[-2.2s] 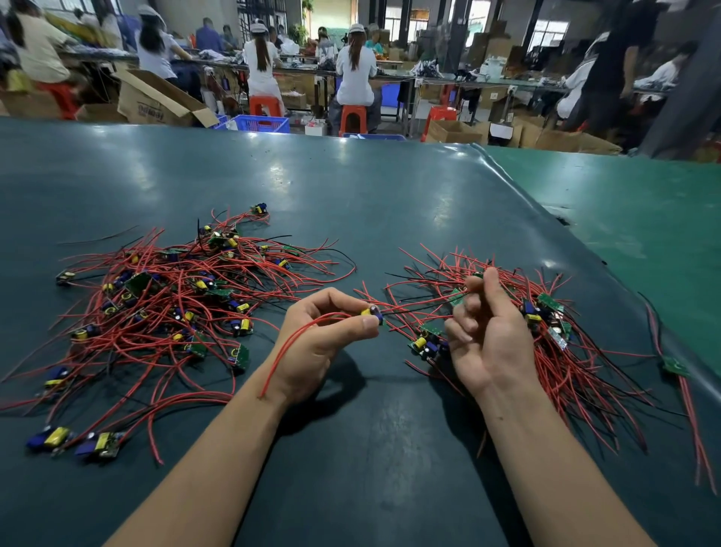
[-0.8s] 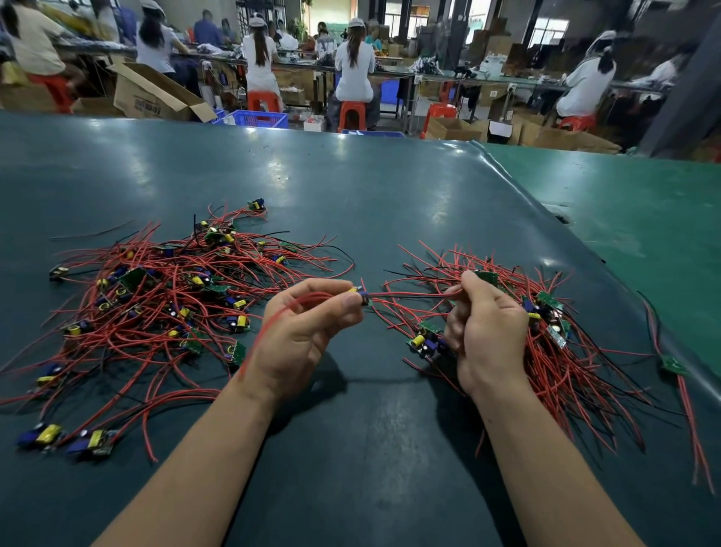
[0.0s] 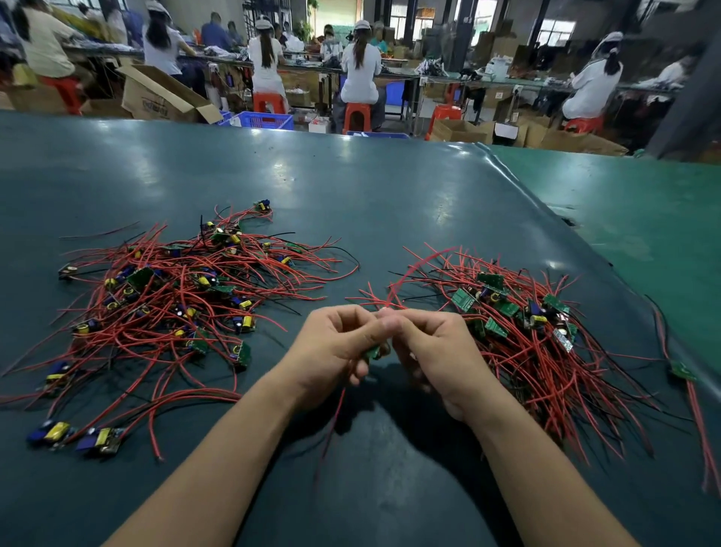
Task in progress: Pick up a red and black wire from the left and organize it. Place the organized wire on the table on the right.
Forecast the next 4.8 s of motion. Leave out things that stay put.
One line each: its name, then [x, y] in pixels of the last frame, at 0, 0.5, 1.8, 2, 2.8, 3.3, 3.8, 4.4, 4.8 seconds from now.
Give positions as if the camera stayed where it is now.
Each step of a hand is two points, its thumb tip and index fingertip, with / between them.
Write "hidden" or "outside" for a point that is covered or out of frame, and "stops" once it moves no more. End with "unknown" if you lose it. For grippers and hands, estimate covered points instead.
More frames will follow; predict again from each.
small circuit board with red and black wires: [375, 351] [396, 345] [365, 354] [361, 355] [361, 360] [366, 350] [465, 295] hidden hidden
left hand: [397, 323]/[379, 338] [402, 324]/[405, 338] [378, 342]/[378, 353] [375, 343]/[377, 348] [381, 353]/[369, 354] [376, 321]/[395, 324] [287, 275]/[300, 304] [338, 310]/[326, 318] [333, 316]/[318, 306]
right hand: [380, 313]/[368, 324] [394, 313]/[386, 313] [392, 307]/[373, 312] [384, 313]/[368, 321] [454, 271]/[436, 287] [367, 339]/[371, 362] [478, 282]/[437, 303] [416, 290]/[398, 302] [417, 298]/[413, 298]

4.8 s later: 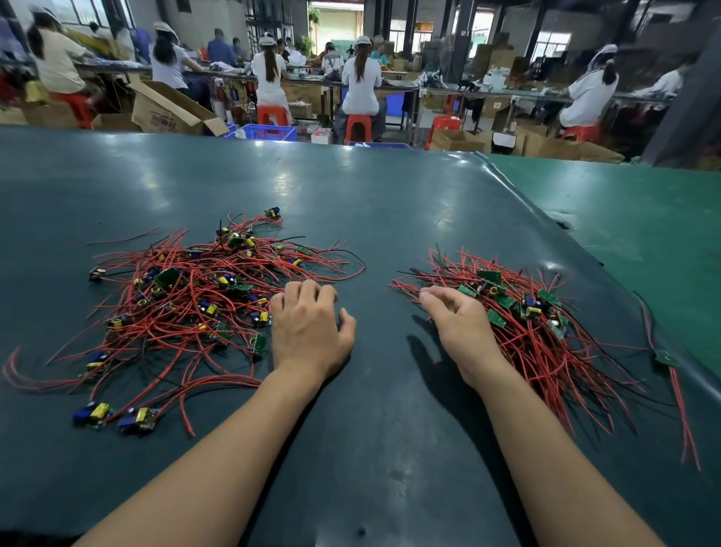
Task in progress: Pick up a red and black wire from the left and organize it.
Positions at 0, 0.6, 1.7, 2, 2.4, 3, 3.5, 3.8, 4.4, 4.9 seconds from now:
small circuit board with red and black wires: hidden hidden [313, 239] [450, 281] [435, 282] [407, 288] [388, 297] [377, 297] [353, 281] [354, 280]
pile of red-wired circuit boards: [524, 324] [563, 328] stops
left hand: [342, 311]/[328, 303] [335, 309]/[317, 297] [335, 133]/[323, 125] [380, 194]/[377, 203] [333, 272]/[334, 272] [370, 295]/[381, 296] [382, 302]/[385, 297] [382, 312]/[376, 297] [361, 292]/[349, 281] [355, 298]/[357, 272]
right hand: [420, 294]/[416, 294] [420, 301]/[415, 302] [405, 299]/[403, 295] [407, 294]/[405, 294] [417, 282]/[417, 277] [396, 300]/[400, 281] [393, 294]/[386, 292] [406, 285]/[401, 290] [490, 268]/[486, 275] [368, 311]/[369, 283]

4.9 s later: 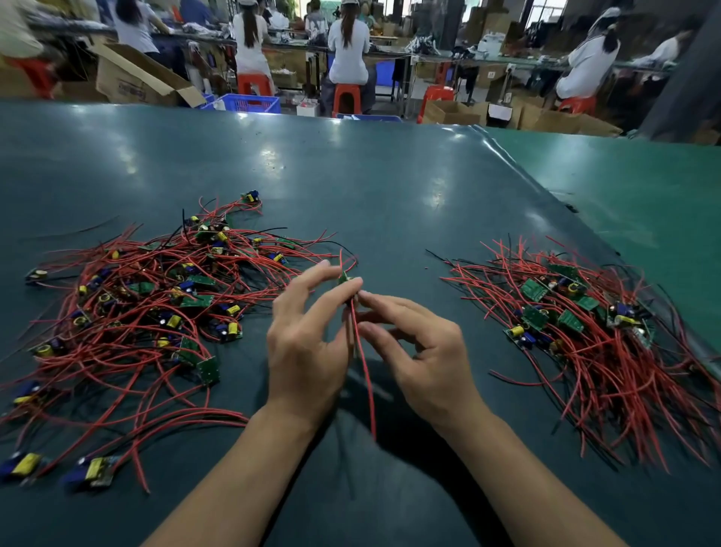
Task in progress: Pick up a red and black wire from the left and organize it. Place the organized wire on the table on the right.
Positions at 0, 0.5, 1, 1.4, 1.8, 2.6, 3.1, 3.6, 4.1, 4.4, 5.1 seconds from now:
small circuit board with red and black wires: [347, 286] [366, 305] [380, 315] [368, 308] [390, 319] hidden hidden hidden hidden hidden hidden
small circuit board with red and black wires: hidden hidden hidden hidden hidden hidden [321, 292] [384, 298] [345, 295] [337, 296] [392, 322]
left hand: [348, 307]/[350, 276] [363, 305]/[353, 274] [378, 318]/[377, 298] [365, 308]/[364, 292] [379, 319]/[379, 290] [277, 305]/[265, 290] [344, 289]/[349, 278] [395, 319]/[378, 356] [353, 285]/[360, 300] [339, 277]/[357, 280] [252, 267]/[224, 256]
right hand: [364, 325]/[364, 290] [399, 296]/[392, 294] [425, 277]/[420, 295] [570, 274]/[532, 281] [378, 315]/[381, 348] [461, 280]/[435, 299] [385, 322]/[385, 296] [426, 287]/[420, 287] [406, 300]/[396, 298] [373, 326]/[367, 309] [460, 273]/[448, 273]

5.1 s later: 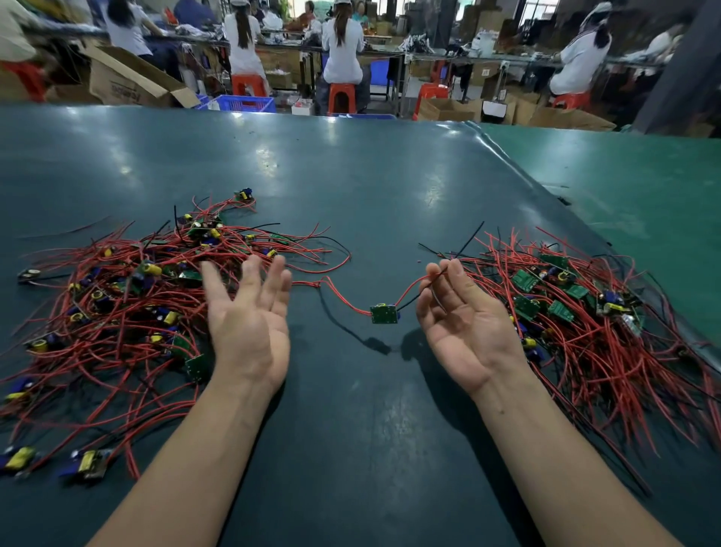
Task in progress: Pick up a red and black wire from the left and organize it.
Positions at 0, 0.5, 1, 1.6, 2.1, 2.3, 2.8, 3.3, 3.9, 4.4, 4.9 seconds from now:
small circuit board with red and black wires: [384, 314] [387, 315] [378, 300] [388, 306] [385, 311] [379, 309] [375, 309] [380, 319] [373, 311] [369, 307] [317, 288]
left hand: [244, 262]/[217, 252] [376, 299]/[384, 314] [374, 307]/[374, 296] [385, 322]/[382, 311] [382, 318]/[377, 313] [384, 321]/[383, 301] [383, 320]/[379, 311] [386, 329]/[384, 321] [384, 321]/[378, 311] [381, 317]/[373, 306] [317, 268]/[310, 276]
right hand: [450, 263]/[439, 264] [443, 264]/[427, 251] [392, 290]/[380, 303] [393, 291]/[386, 315] [396, 291]/[380, 294] [394, 294]/[381, 298] [436, 275]/[431, 283] [454, 270]/[450, 283] [471, 271]/[464, 265] [456, 266]/[445, 273] [470, 264]/[449, 279]

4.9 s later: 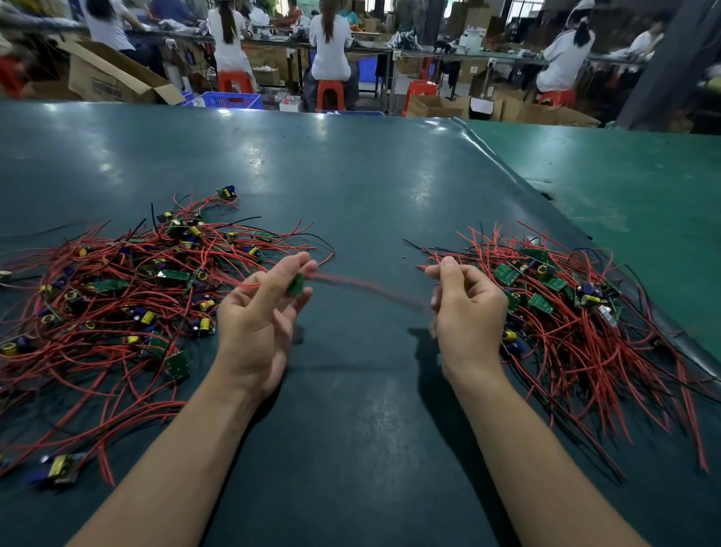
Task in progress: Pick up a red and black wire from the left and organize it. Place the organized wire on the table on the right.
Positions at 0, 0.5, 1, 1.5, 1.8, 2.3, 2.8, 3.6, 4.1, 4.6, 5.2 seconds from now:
small circuit board with red and black wires: [294, 284] [371, 318] [368, 332] [371, 339] [374, 340] [370, 330] [359, 317] [479, 250] hidden hidden hidden
small circuit board with red and black wires: hidden hidden hidden hidden hidden hidden hidden hidden hidden [223, 290] [363, 296]
left hand: [293, 264]/[287, 272] [371, 312]/[370, 330] [377, 328]/[366, 341] [375, 337]/[365, 350] [378, 337]/[365, 349] [382, 326]/[365, 342] [369, 315]/[368, 324] [312, 278]/[320, 267] [289, 281]/[290, 270] [222, 307]/[203, 281] [339, 290]/[354, 279]
right hand: [449, 258]/[429, 274] [367, 293]/[361, 301] [414, 267]/[402, 264] [427, 270]/[418, 259] [435, 261]/[427, 256] [391, 279]/[387, 288] [478, 246]/[464, 263] [481, 246]/[458, 271] [469, 270]/[434, 280] [439, 265]/[408, 285] [367, 284]/[356, 297]

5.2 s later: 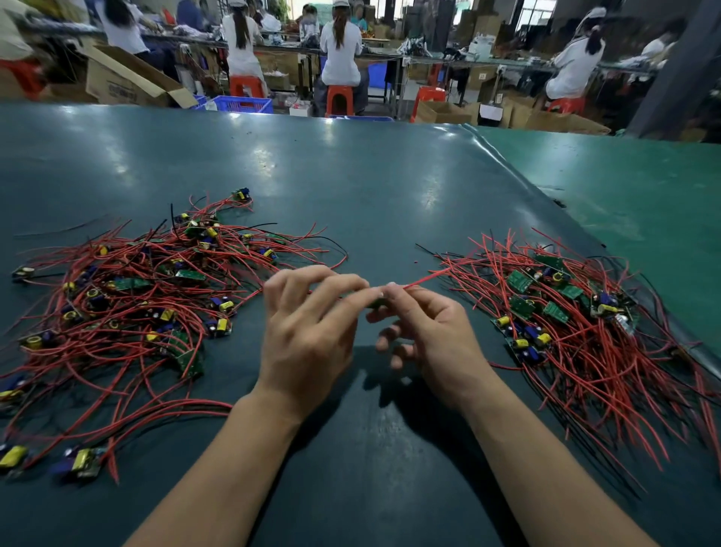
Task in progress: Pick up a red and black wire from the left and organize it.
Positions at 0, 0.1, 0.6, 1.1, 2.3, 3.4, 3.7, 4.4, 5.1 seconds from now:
small circuit board with red and black wires: [381, 300] [388, 301] [376, 287] [363, 288] [381, 321] [391, 348] [385, 332] [386, 355] [388, 307]
left hand: [357, 294]/[372, 283] [364, 296]/[378, 283] [371, 292]/[374, 299] [355, 289]/[361, 295] [383, 311]/[382, 327] [398, 345]/[388, 365] [391, 323]/[391, 343] [393, 351]/[379, 368] [381, 306]/[403, 321]
right hand: [385, 288]/[373, 301] [397, 286]/[385, 299] [394, 284]/[381, 276] [420, 266]/[410, 276] [388, 296]/[370, 311] [467, 256]/[464, 259] [402, 286]/[381, 297] [442, 261]/[444, 248] [385, 312]/[387, 338]

